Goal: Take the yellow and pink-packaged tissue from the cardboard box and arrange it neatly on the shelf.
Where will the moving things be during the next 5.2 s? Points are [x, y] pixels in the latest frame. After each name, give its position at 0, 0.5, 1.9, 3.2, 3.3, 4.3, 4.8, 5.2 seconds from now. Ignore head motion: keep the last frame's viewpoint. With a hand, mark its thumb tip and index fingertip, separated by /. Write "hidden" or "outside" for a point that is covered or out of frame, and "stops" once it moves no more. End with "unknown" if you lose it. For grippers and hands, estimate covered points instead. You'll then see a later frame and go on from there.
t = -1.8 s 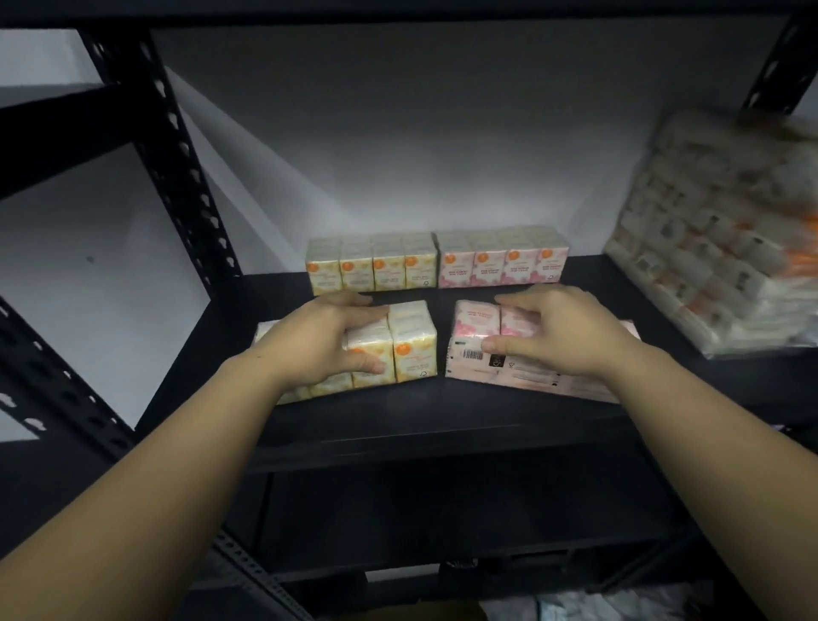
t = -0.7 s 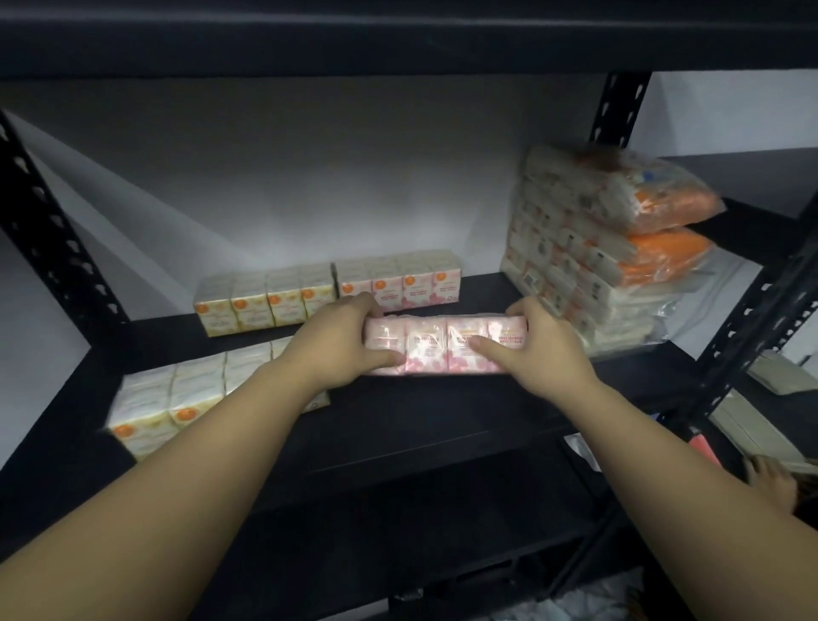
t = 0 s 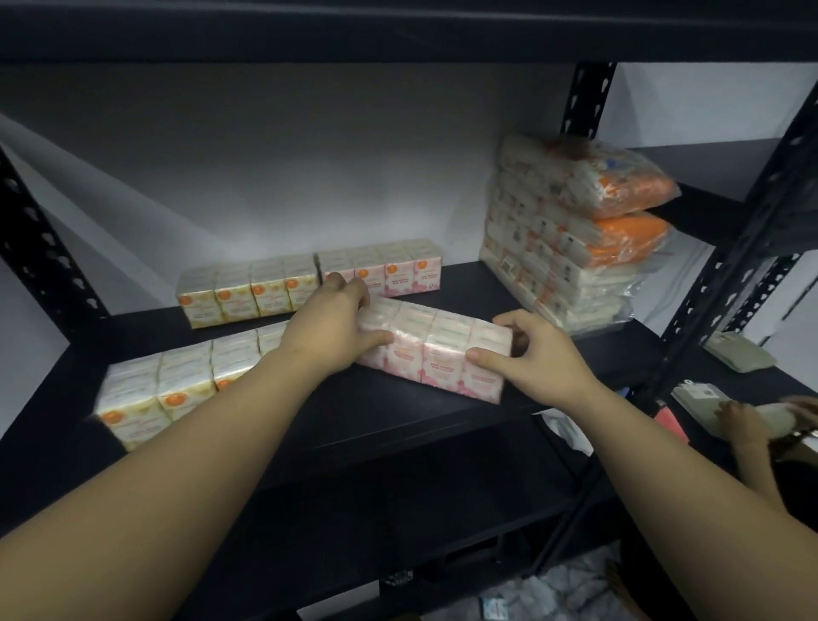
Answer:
yellow tissue pack: [204, 380] [204, 380] [204, 380] [206, 373] [204, 372] [250, 315] stops
pink tissue pack: [431, 348] [442, 349] [429, 330] [394, 294] stops
left hand: [395, 336]/[369, 303] [460, 343]/[411, 301] [373, 311]/[354, 297] [294, 350]/[261, 320] [292, 348]/[259, 309] [292, 321]/[272, 278] [290, 325]/[263, 285] [292, 323]/[263, 280]
right hand: [470, 355]/[489, 328] [477, 337]/[490, 364] [452, 324]/[493, 293] [363, 300]/[399, 263] [363, 301]/[398, 263] [373, 311]/[405, 275] [369, 307]/[401, 269] [367, 304]/[400, 266]

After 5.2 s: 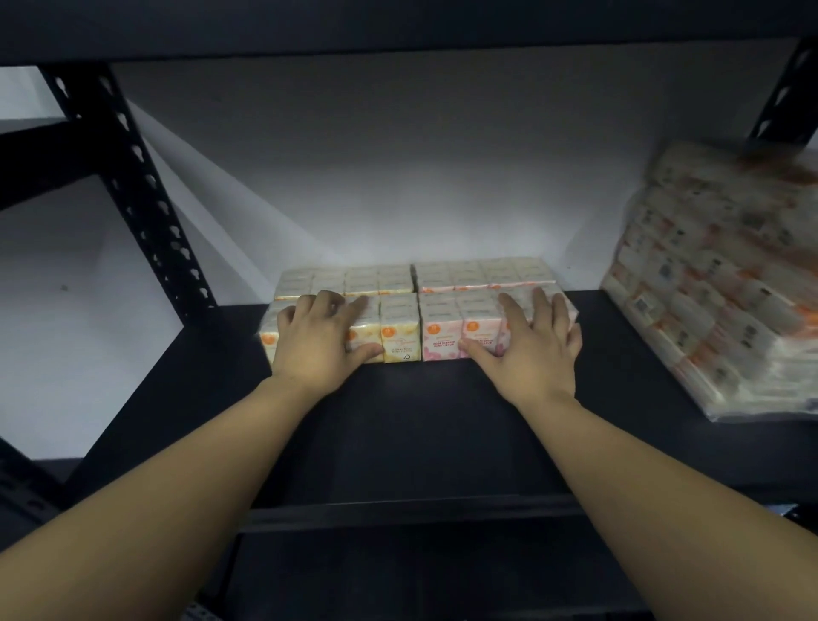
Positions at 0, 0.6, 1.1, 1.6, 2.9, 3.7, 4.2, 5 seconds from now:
pink tissue pack: [497, 324] [516, 335] stops
left hand: [381, 343]/[358, 293] [381, 395]/[349, 336] [344, 599]/[315, 494] outside outside outside outside outside/[195, 537]
right hand: [465, 334]/[508, 293] [459, 355]/[500, 300] [391, 549]/[419, 479] outside outside outside outside [404, 566]/[427, 496]

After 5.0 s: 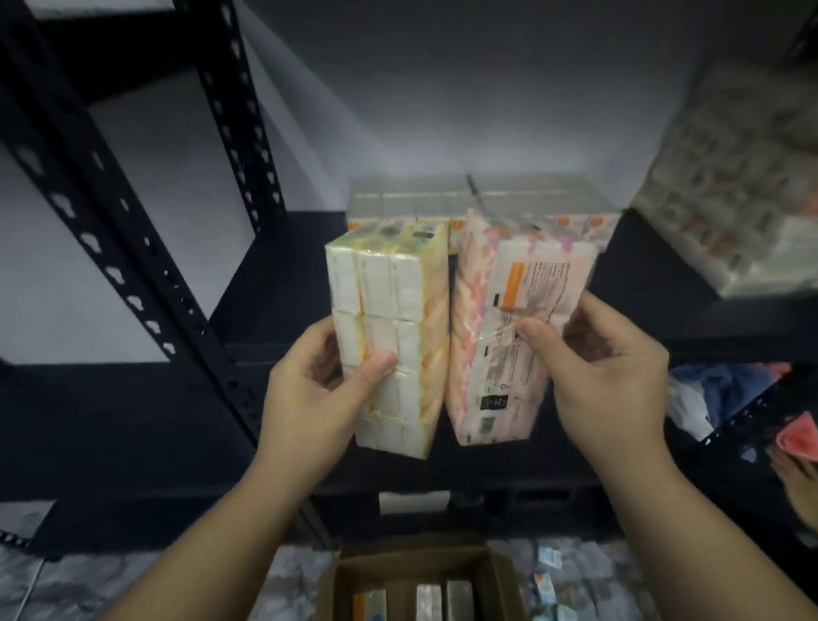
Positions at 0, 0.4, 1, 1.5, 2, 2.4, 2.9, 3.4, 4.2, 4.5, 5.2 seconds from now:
yellow tissue pack: [391, 335] [446, 214] [454, 213] [447, 228] [426, 219] [395, 249] [382, 272] [382, 275] [384, 280] [382, 280] [389, 256]
pink tissue pack: [514, 328] [561, 200] [542, 221] [546, 233] [565, 216] [567, 252] [579, 276] [575, 257] [571, 249] stops
left hand: [383, 357]/[371, 316] [438, 248]/[401, 213] [407, 183]/[423, 191] [465, 222]/[423, 207] [431, 192]/[419, 185] [451, 250]/[416, 201] [450, 298]/[429, 235] [451, 299]/[427, 237] [362, 252]/[335, 224] [337, 249]/[317, 266] [342, 250]/[325, 235]
right hand: [528, 326]/[542, 286] [557, 217]/[563, 189] [602, 181]/[537, 193] [564, 195]/[530, 200] [581, 177]/[555, 184] [526, 247]/[544, 207] [515, 296]/[529, 241] [519, 278]/[529, 223] [441, 255]/[461, 252] [426, 254]/[460, 270] [433, 253]/[461, 225]

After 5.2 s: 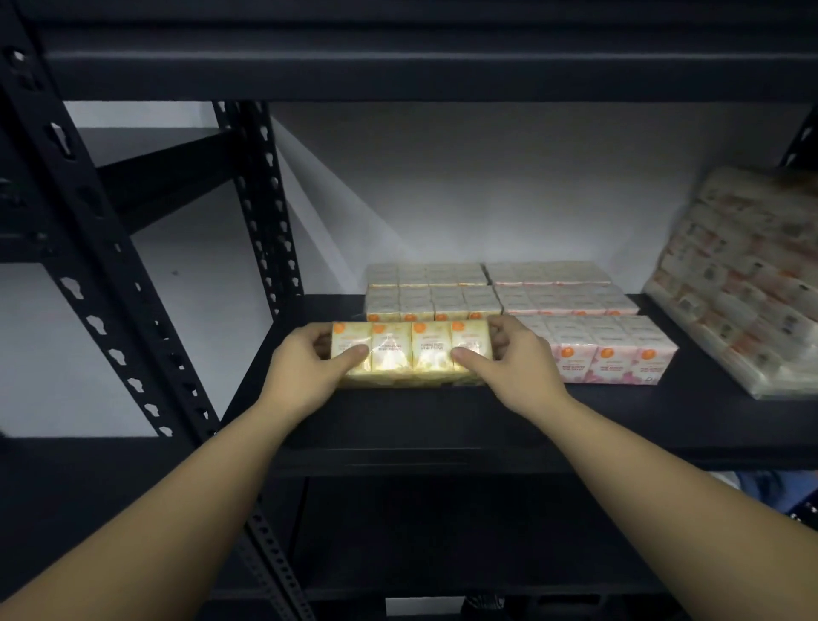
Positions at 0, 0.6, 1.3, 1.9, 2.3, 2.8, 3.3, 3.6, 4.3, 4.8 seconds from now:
yellow tissue pack: [410, 353] [417, 371] [435, 349] stops
left hand: [363, 348]/[346, 331] [386, 388]/[362, 337] [411, 355]/[384, 315] [471, 349]/[446, 295] [470, 347]/[441, 296] [449, 291]/[394, 269] [450, 292]/[403, 278] [449, 294]/[408, 278] [497, 347]/[473, 297] [501, 366]/[462, 308]
right hand: [455, 352]/[481, 320] [469, 368]/[498, 340] [564, 365]/[566, 330] [533, 365]/[536, 296] [531, 363]/[529, 297] [550, 274]/[573, 264] [549, 281]/[572, 270] [549, 279]/[570, 272] [519, 347]/[526, 296] [526, 373]/[535, 307]

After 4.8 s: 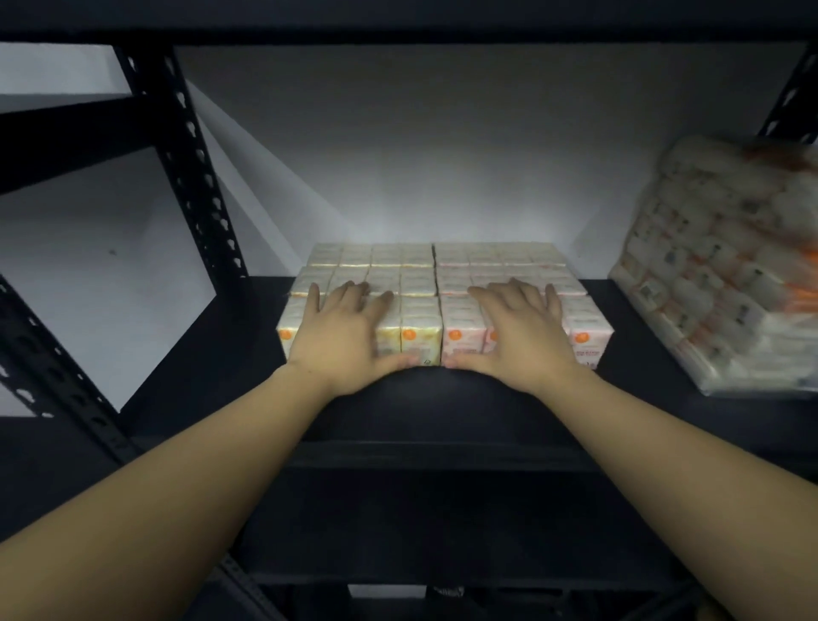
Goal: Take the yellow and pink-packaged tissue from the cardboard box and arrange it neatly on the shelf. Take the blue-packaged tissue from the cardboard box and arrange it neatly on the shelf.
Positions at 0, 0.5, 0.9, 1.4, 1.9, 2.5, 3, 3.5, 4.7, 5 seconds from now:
blue tissue pack: hidden outside outside outside outside outside outside outside [306, 367] [306, 387]
blue tissue pack: hidden outside outside outside outside outside outside outside [484, 379] [488, 394]
left hand: [418, 353]/[390, 291] [343, 589]/[334, 506] outside outside outside outside outside outside/[330, 609] [291, 378]/[301, 304] [312, 398]/[335, 330]
right hand: [444, 361]/[469, 290] [409, 594]/[431, 539] outside outside outside outside outside outside/[452, 587] [455, 386]/[478, 306] [454, 408]/[450, 328]

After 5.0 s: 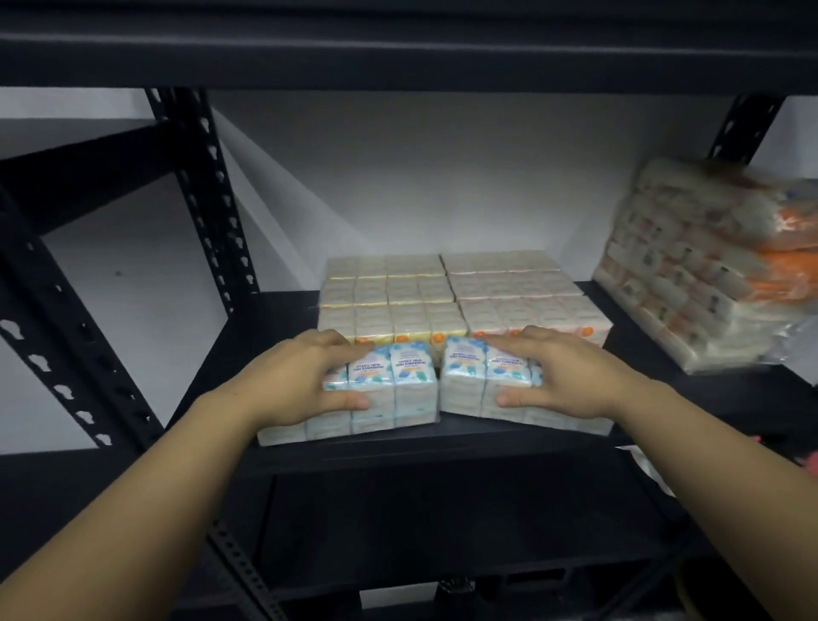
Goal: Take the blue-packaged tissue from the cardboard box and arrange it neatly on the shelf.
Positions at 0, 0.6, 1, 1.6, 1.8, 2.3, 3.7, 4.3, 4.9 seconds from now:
blue tissue pack: [524, 385] [565, 383] [571, 381] [586, 385] [593, 388] [608, 370] [558, 367] stops
left hand: [371, 399]/[376, 338] [506, 387]/[489, 328] [528, 359]/[495, 337] [529, 357]/[497, 360] [537, 365]/[516, 371] [546, 332]/[524, 347] [504, 378]/[478, 354] [482, 392]/[462, 338] [273, 364]/[275, 361]
right hand: [497, 399]/[482, 330] [574, 394]/[552, 332] [624, 365]/[631, 361] [636, 378]/[640, 369] [653, 358]/[651, 368] [689, 332]/[670, 339] [599, 388]/[618, 350] [523, 384]/[532, 347] [392, 353]/[423, 343]

